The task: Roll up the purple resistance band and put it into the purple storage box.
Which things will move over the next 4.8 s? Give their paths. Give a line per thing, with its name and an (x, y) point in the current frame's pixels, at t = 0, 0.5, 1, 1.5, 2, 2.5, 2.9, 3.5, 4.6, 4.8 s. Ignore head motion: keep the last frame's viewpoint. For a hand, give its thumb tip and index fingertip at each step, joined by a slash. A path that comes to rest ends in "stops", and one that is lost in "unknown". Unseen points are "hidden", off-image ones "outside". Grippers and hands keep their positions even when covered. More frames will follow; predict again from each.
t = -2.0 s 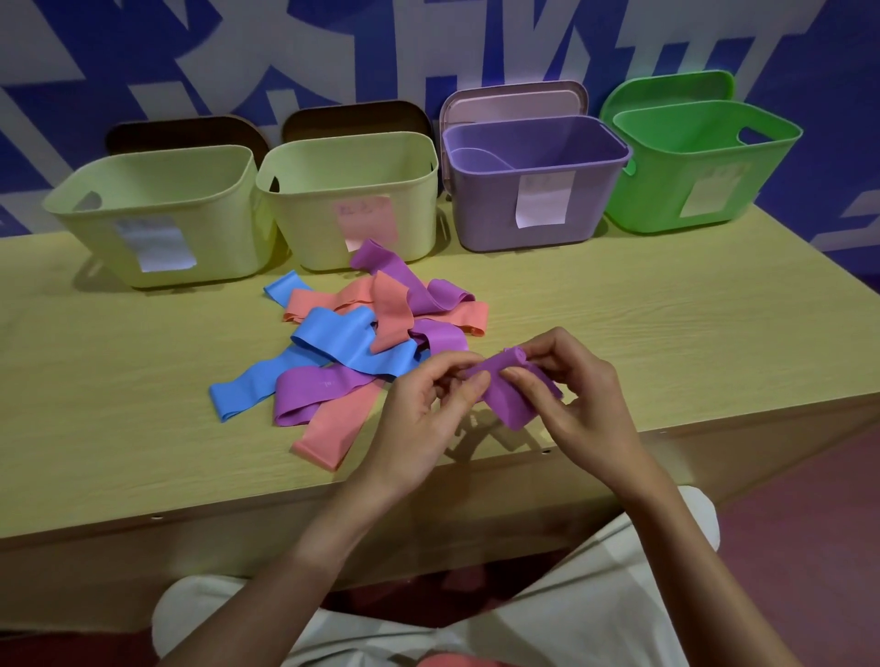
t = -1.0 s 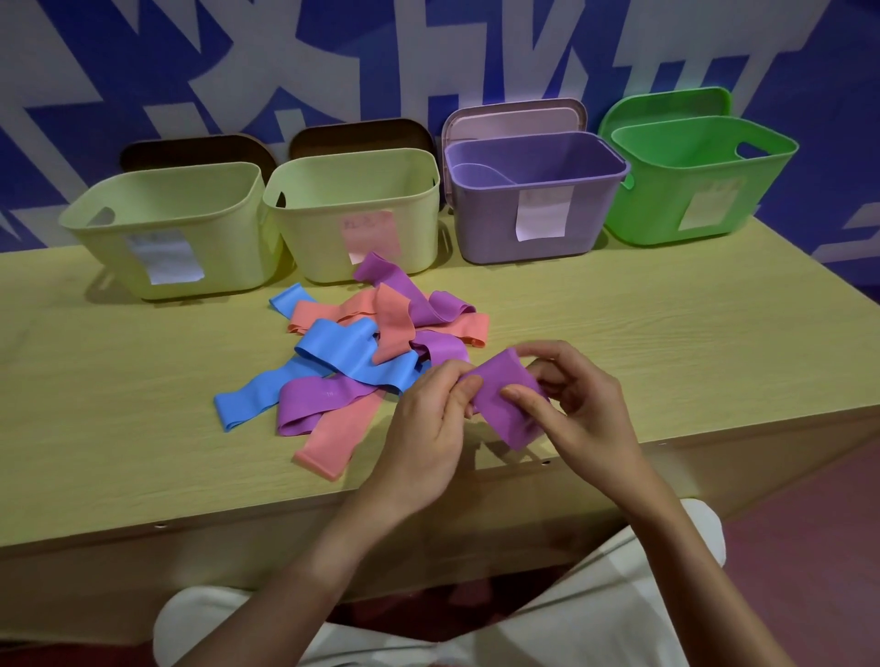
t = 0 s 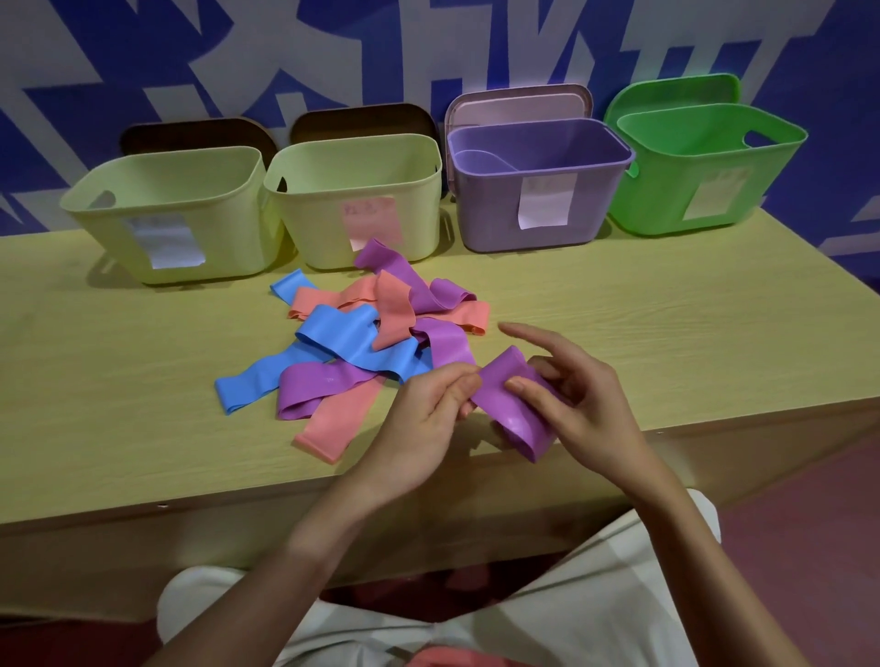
purple resistance band: (513, 400) (517, 413) (509, 404) (513, 412) (515, 409) (504, 400) (512, 403) (491, 376) (497, 384) (503, 384)
left hand: (474, 369)/(477, 397) (484, 379)/(490, 386) (467, 357)/(469, 404) (481, 373)/(464, 405) (479, 354)/(467, 411) (478, 358)/(464, 404) (476, 355)/(468, 402) (446, 343)/(449, 381) (458, 339)/(451, 398) (464, 347)/(464, 402)
right hand: (505, 378)/(497, 332) (501, 376)/(500, 361) (503, 376)/(490, 347) (497, 376)/(494, 356) (507, 376)/(501, 375) (499, 377)/(491, 338) (502, 366)/(502, 369) (482, 360)/(480, 329) (492, 363)/(498, 344) (496, 365)/(506, 357)

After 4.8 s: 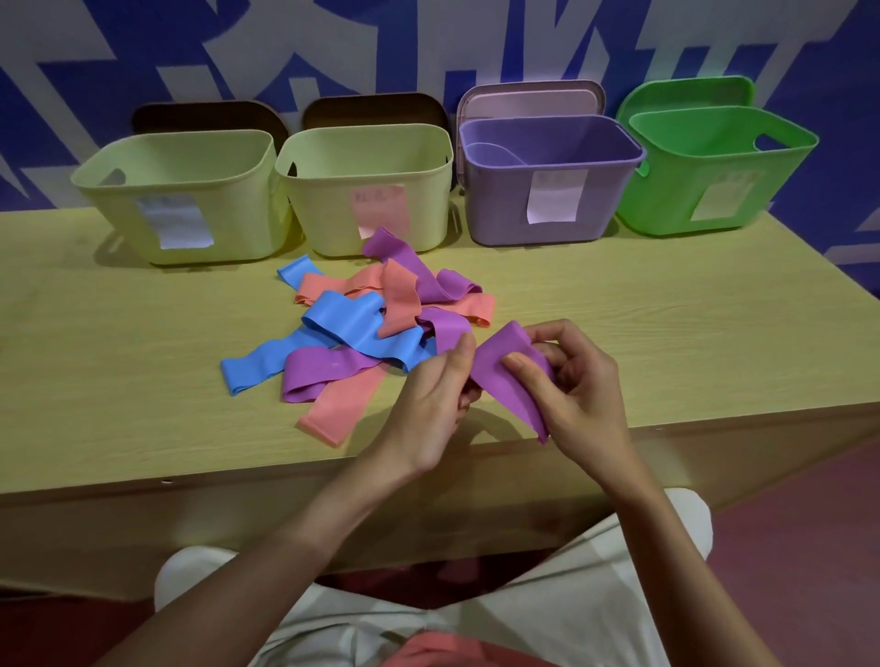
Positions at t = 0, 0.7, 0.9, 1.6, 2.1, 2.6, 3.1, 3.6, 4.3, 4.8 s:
purple resistance band: (509, 371) (505, 380) (514, 381) (507, 383) (511, 378) (509, 364) (522, 349) (543, 283) (567, 123) (566, 185)
left hand: (472, 334)/(469, 388) (475, 336)/(454, 397) (487, 347)/(464, 396) (485, 345)/(473, 405) (485, 358)/(477, 402) (493, 322)/(488, 389) (505, 352)/(512, 319) (535, 293)/(532, 266) (566, 136)/(558, 126) (553, 180)/(566, 177)
right hand: (503, 352)/(513, 346) (507, 364)/(504, 339) (512, 365)/(507, 345) (504, 383)/(511, 351) (512, 387)/(518, 354) (517, 371)/(508, 342) (534, 343)/(521, 349) (557, 256)/(554, 273) (631, 105)/(629, 106) (596, 114)/(595, 115)

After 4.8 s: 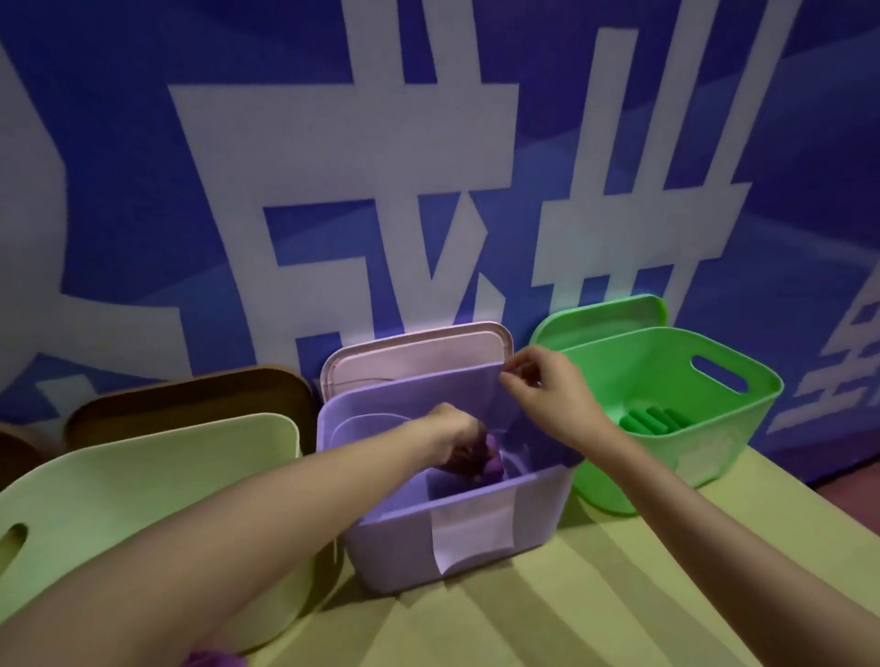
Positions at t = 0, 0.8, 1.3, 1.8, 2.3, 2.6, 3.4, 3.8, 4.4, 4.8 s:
purple resistance band: (216, 660) (216, 660) (216, 660) (216, 660) outside outside outside outside outside outside
left hand: (470, 449)/(486, 451) (499, 430)/(478, 452) (381, 457)/(383, 462) outside outside outside outside outside outside outside
right hand: (505, 372)/(504, 371) (534, 357)/(530, 360) (528, 449)/(531, 435) outside outside outside outside outside outside outside

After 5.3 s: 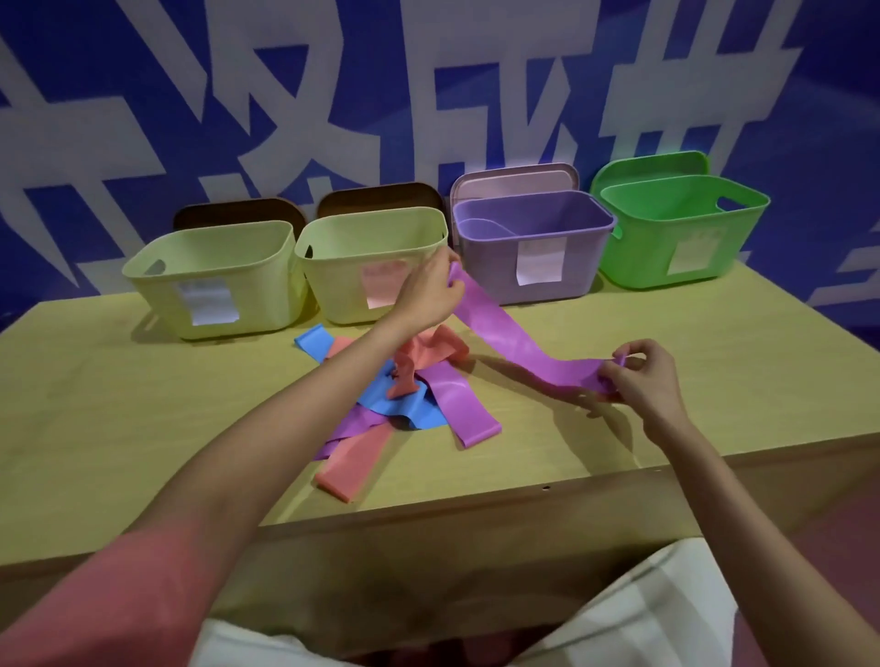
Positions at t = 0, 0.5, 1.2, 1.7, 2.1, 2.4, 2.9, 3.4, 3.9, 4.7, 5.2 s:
purple resistance band: (520, 347) (519, 351) (527, 368) (524, 368) (527, 383) (527, 385) (527, 385) (525, 384) (524, 381) (524, 377) (525, 374)
left hand: (450, 284)/(454, 275) (485, 273)/(486, 265) (524, 422)/(522, 414) (538, 443)/(531, 438) (534, 455)/(528, 456) (531, 454)/(522, 457) (527, 458)/(519, 453) (530, 473)/(516, 442) (523, 468)/(515, 432) (519, 441)/(511, 424) (526, 432)/(517, 429)
right hand: (605, 372)/(614, 357) (562, 404)/(561, 407) (567, 422)/(558, 427) (561, 442)/(562, 436) (563, 460)/(561, 456) (564, 453)/(561, 449) (569, 456)/(556, 449) (563, 448)/(560, 449) (564, 453)/(552, 436) (550, 433)/(547, 430) (549, 431)/(553, 429)

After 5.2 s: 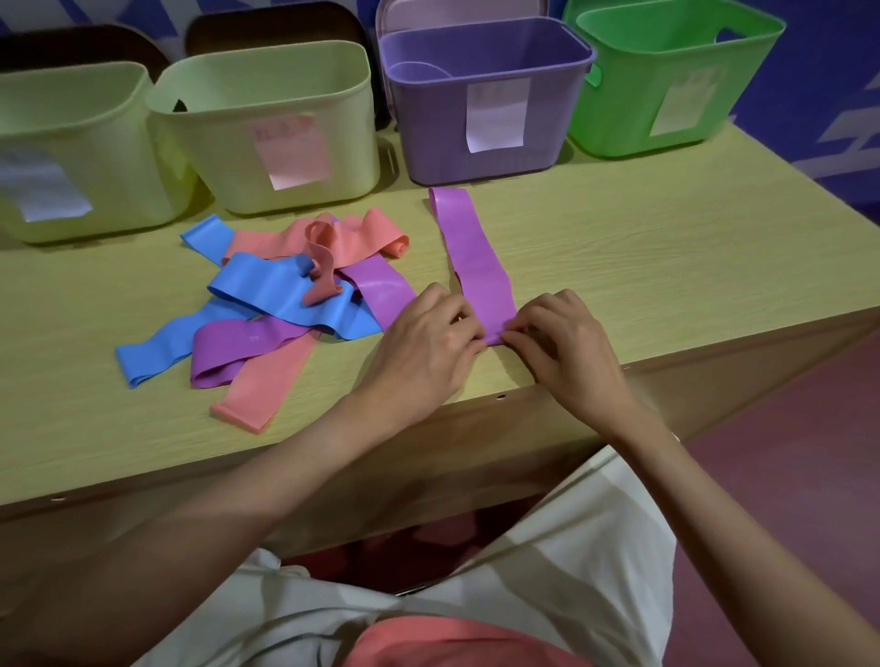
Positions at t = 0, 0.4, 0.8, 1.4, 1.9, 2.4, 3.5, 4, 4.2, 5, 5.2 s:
purple resistance band: (476, 264) (475, 262) (476, 264) (473, 287) (460, 289) (462, 296) (463, 289) (465, 288) (460, 279) (453, 268) (448, 267)
left hand: (478, 336)/(468, 333) (476, 333)/(465, 331) (473, 312)/(474, 312) (449, 280)/(460, 288) (442, 278)/(448, 267) (423, 263)/(441, 258) (417, 249)/(438, 272) (424, 239)/(422, 291) (416, 228)/(405, 283) (411, 214)/(408, 284) (398, 207)/(380, 267)
right hand: (505, 332)/(510, 330) (500, 324)/(503, 316) (500, 329)/(503, 320) (487, 275)/(481, 271) (464, 276)/(467, 261) (459, 271)/(447, 232) (449, 253)/(450, 222) (452, 246)/(464, 229) (455, 248)/(454, 214) (452, 243)/(446, 223) (443, 244)/(435, 204)

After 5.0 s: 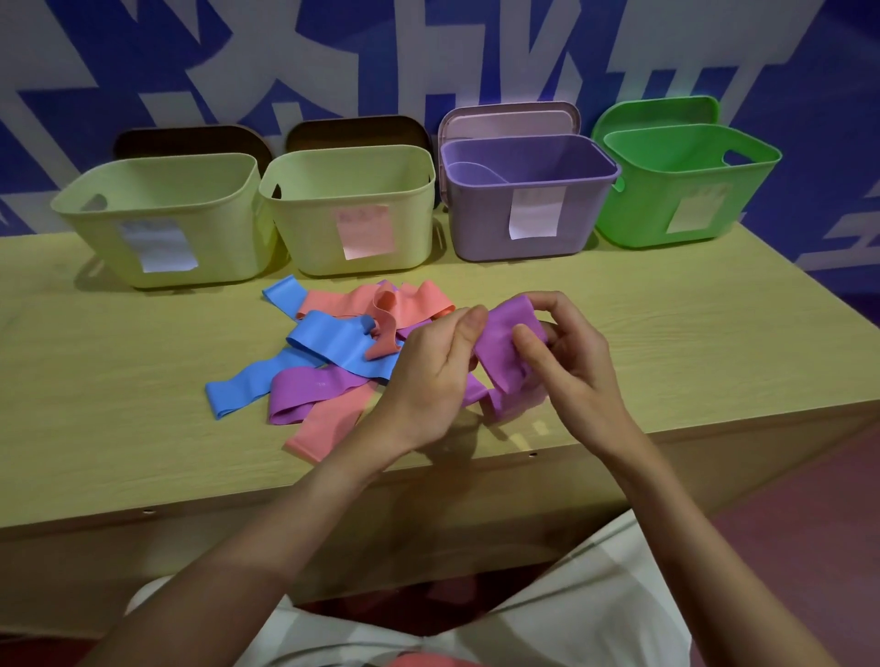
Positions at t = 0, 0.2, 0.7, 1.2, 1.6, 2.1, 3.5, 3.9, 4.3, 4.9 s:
purple resistance band: (510, 348) (505, 346) (517, 358) (510, 363) (521, 379) (494, 362) (496, 370) (483, 358) (489, 364) (479, 363)
left hand: (481, 306)/(474, 357) (469, 297)/(454, 343) (490, 320)/(468, 359) (474, 301)/(452, 361) (486, 329)/(476, 377) (452, 307)/(436, 362) (461, 337)/(451, 387) (449, 316)/(427, 378) (456, 337)/(445, 379) (440, 319)/(420, 372)
right hand: (510, 329)/(507, 314) (502, 328)/(498, 298) (509, 333)/(512, 323) (504, 329)/(502, 313) (503, 341)/(503, 336) (483, 338)/(478, 304) (483, 342)/(475, 337) (474, 339)/(467, 319) (471, 339)/(469, 336) (468, 347)/(472, 324)

